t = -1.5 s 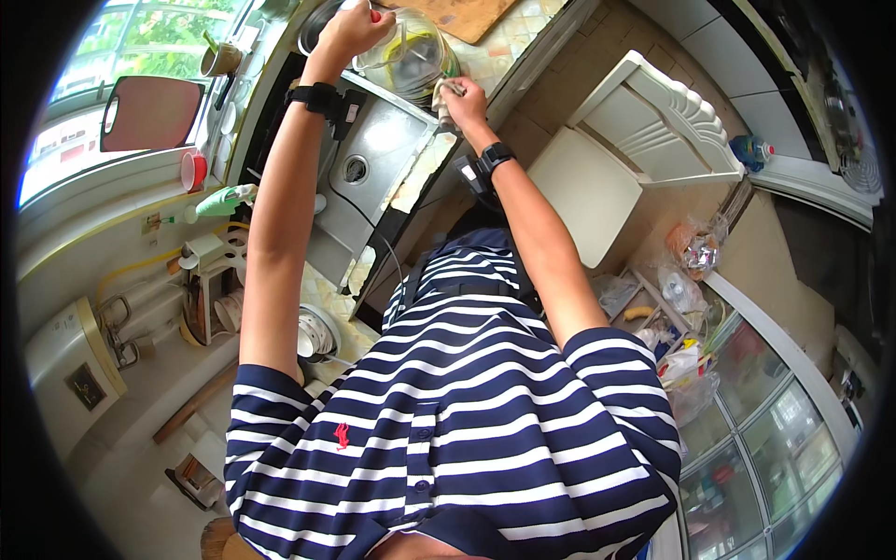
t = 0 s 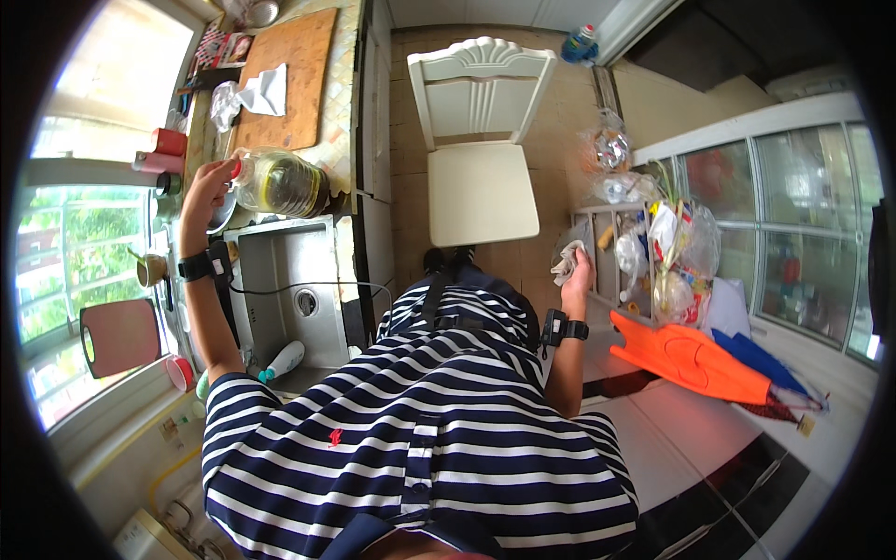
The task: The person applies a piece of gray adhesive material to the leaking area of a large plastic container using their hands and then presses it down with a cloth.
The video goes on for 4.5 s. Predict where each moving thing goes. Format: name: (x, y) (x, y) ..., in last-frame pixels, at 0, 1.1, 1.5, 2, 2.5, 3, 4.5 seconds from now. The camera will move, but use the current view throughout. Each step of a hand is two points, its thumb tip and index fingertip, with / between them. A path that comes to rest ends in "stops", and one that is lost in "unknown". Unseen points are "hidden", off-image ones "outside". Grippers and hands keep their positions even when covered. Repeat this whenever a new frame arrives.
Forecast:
oil jug with yellow label: (280, 183) (603, 145) (613, 104) (589, 84) (569, 50) (559, 29) (627, 62)
crumpled grayish cloth: (566, 262) (646, 273) (663, 269) (665, 243) (676, 193) (660, 199) (693, 109)
left hand: (232, 155)/(232, 173) (606, 86)/(589, 101) (683, 49)/(672, 64) (614, 53)/(608, 56) (579, 28)/(573, 27) (567, 4)/(557, 5) (626, 57)/(616, 53)
right hand: (578, 247)/(574, 245) (657, 262)/(654, 257) (669, 265)/(674, 254) (678, 239)/(673, 235) (687, 191)/(683, 188) (673, 198)/(667, 195) (699, 110)/(695, 111)

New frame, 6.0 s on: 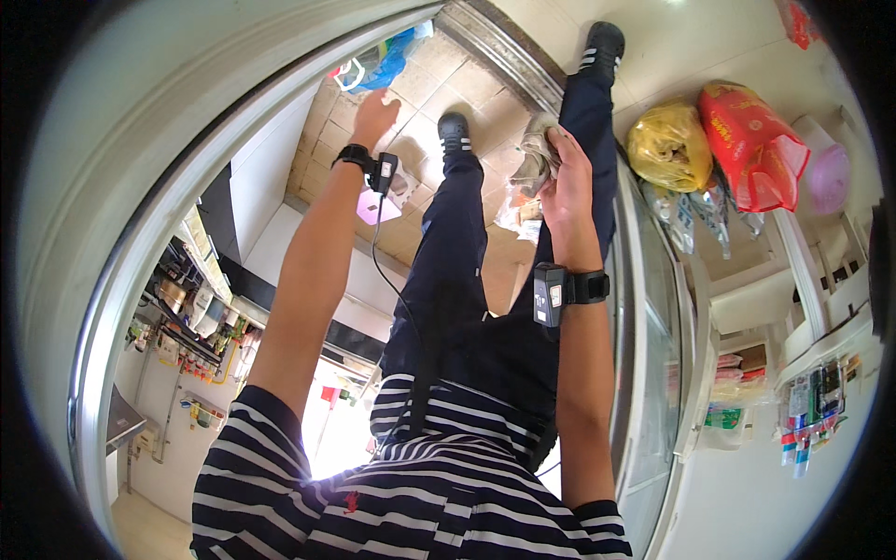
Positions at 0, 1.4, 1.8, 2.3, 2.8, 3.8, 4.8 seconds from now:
oil jug with green and yellow label: (360, 70) (349, 110) (327, 189) (255, 336) (219, 438) (238, 420) (246, 470)
blue plastic bag: (388, 62) (385, 111) (375, 179) (348, 279) (290, 315) (274, 395) (277, 457)
crumpled grayish cloth: (536, 154) (534, 177) (472, 220) (424, 284) (423, 261) (323, 345) (274, 194)
left hand: (398, 102)/(386, 94) (322, 134)/(322, 139) (303, 225)/(305, 218) (244, 347)/(258, 300) (212, 423)/(214, 378) (221, 395)/(234, 381) (223, 454)/(250, 426)
right hand: (555, 130)/(544, 122) (539, 147)/(532, 155) (441, 219)/(468, 213) (361, 280)/(418, 293) (383, 250)/(413, 262) (291, 343)/(293, 318) (248, 198)/(251, 187)

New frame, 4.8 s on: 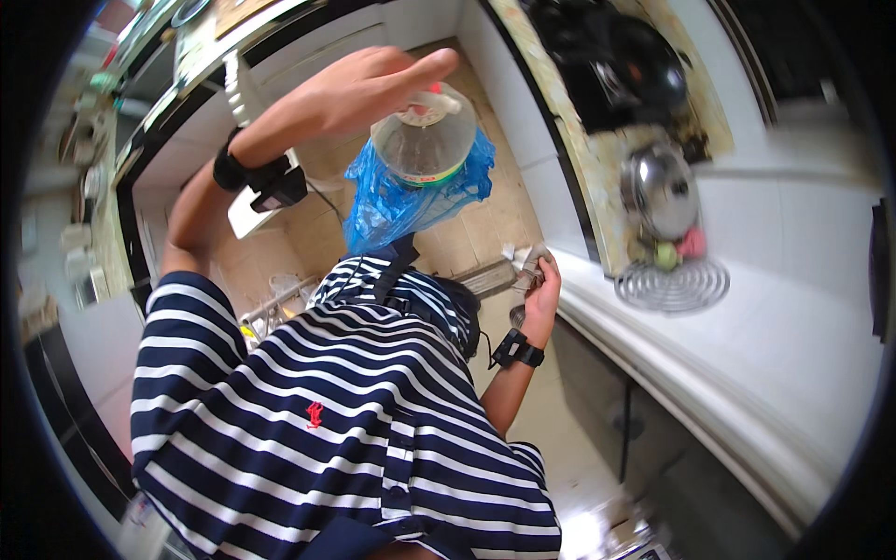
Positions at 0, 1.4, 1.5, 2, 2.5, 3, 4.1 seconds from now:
oil jug with green and yellow label: (424, 137) (137, 347) (136, 354) (111, 367) (100, 363) (58, 281) (68, 136)
blue plastic bag: (399, 204) (191, 339) (188, 346) (140, 352) (130, 347) (79, 278) (78, 140)
crumpled grayish cloth: (531, 274) (295, 204) (283, 209) (193, 227) (169, 194) (140, 177) (148, 145)
left hand: (463, 56)/(417, 95) (95, 335)/(113, 354) (102, 327)/(120, 345) (97, 340)/(112, 352) (89, 341)/(97, 353) (71, 289)/(74, 295) (71, 115)/(75, 125)
right hand: (542, 260)/(541, 247) (287, 190)/(282, 193) (271, 192)/(269, 193) (181, 216)/(186, 222) (157, 185)/(161, 188) (134, 171)/(137, 175) (147, 136)/(151, 132)

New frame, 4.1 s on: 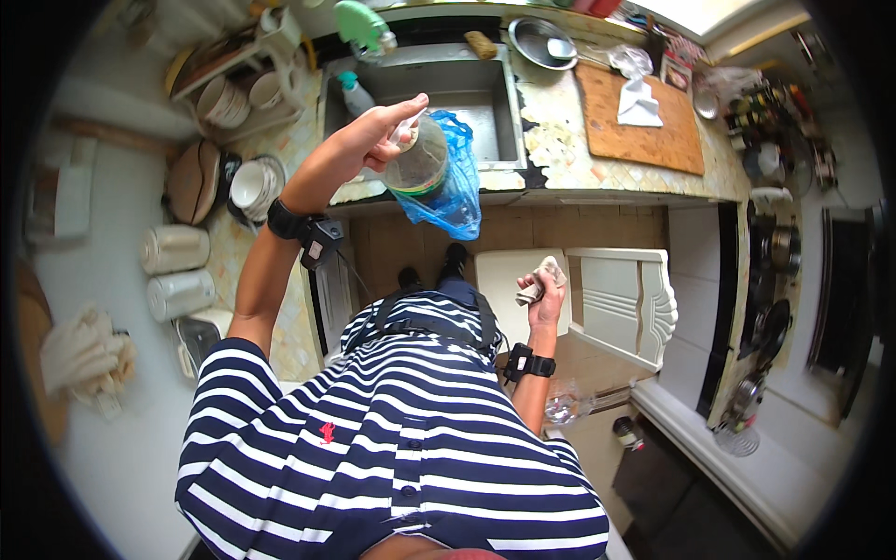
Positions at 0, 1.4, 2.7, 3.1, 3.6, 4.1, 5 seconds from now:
oil jug with green and yellow label: (416, 157) (576, 134) (562, 130) (562, 130) (570, 133) (572, 137) (560, 128)
blue plastic bag: (449, 199) (587, 174) (539, 169) stops
crumpled grayish cloth: (539, 281) (559, 279) (558, 194) (608, 161) (619, 157) (621, 163) (626, 140)
left hand: (423, 97)/(414, 131) (613, 116)/(599, 117) (533, 153)/(518, 150) (520, 148)/(511, 149) (514, 152)/(508, 154) (500, 157)/(497, 159) (517, 164)/(515, 170)
right hand: (542, 269)/(546, 265) (573, 267)/(567, 267) (563, 182)/(574, 171) (621, 145)/(620, 128) (632, 141)/(625, 125) (629, 142)/(616, 137) (645, 124)/(619, 123)

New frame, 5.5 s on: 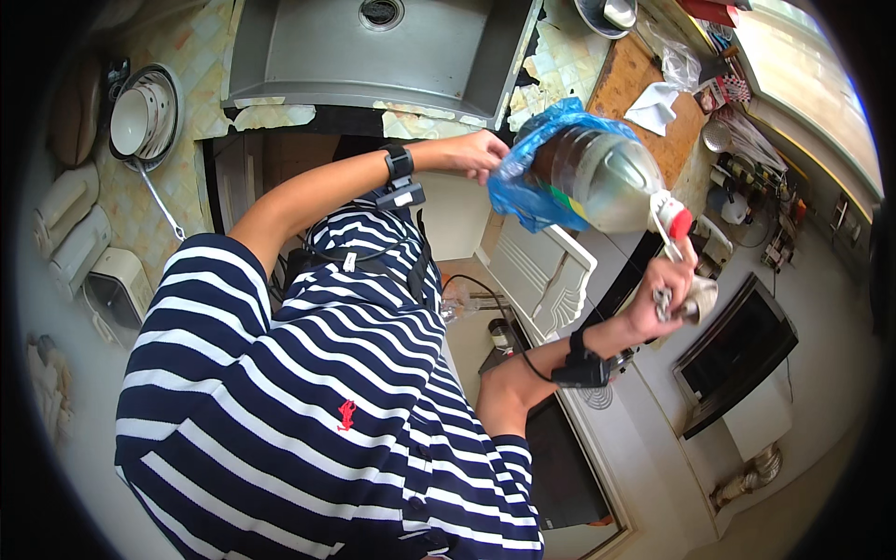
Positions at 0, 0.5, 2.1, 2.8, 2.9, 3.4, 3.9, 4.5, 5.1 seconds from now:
oil jug with green and yellow label: (599, 179) (611, 208) (589, 137) (600, 139) (600, 139) (600, 139) (600, 139) (594, 142) (594, 145)
blue plastic bag: (526, 179) (542, 208) (552, 157) stops
crumpled grayish cloth: (692, 300) (697, 333) (660, 199) (637, 196) (633, 195) (624, 192) (624, 203) (664, 200) (640, 177)
left hand: (506, 170)/(509, 170) (541, 190)/(529, 194) (408, 114)/(414, 109) (409, 98)/(410, 98) (407, 94)/(408, 96) (430, 89)/(431, 92) (440, 90)/(440, 86) (625, 161)/(654, 136) (628, 162)/(645, 143)
right hand: (700, 276)/(696, 274) (708, 310)/(693, 311) (675, 180)/(654, 163) (650, 183)/(668, 168) (641, 183)/(662, 170) (631, 186)/(656, 174) (638, 198)/(655, 183) (659, 195)/(672, 186) (639, 173)/(645, 167)

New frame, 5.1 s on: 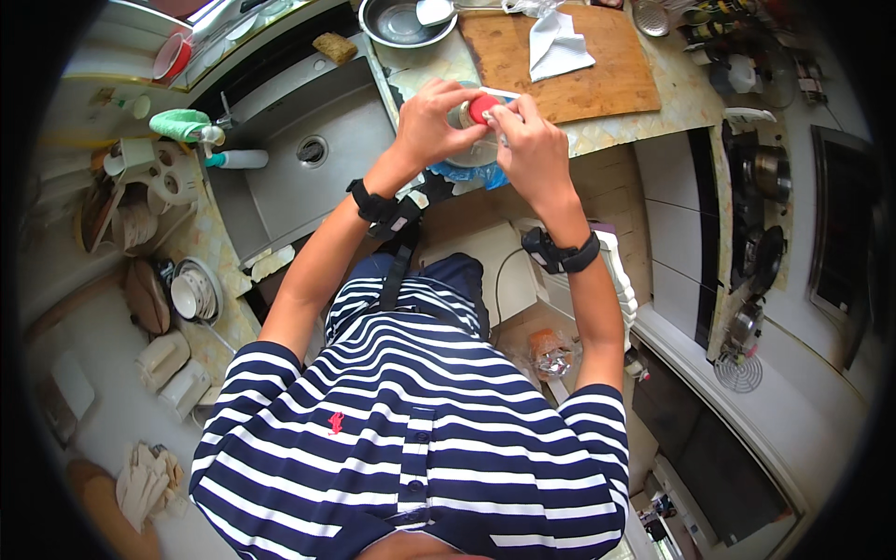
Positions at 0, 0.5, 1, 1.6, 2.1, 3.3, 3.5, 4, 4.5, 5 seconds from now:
right hand: (498, 124)/(495, 114) (492, 112)/(495, 107) (494, 122)/(494, 116) (494, 114)/(490, 105) (488, 122)/(481, 111) (495, 105)/(495, 94) (491, 124)/(489, 109) (494, 106)/(494, 93) (496, 110)/(492, 94) (492, 119)/(489, 94)

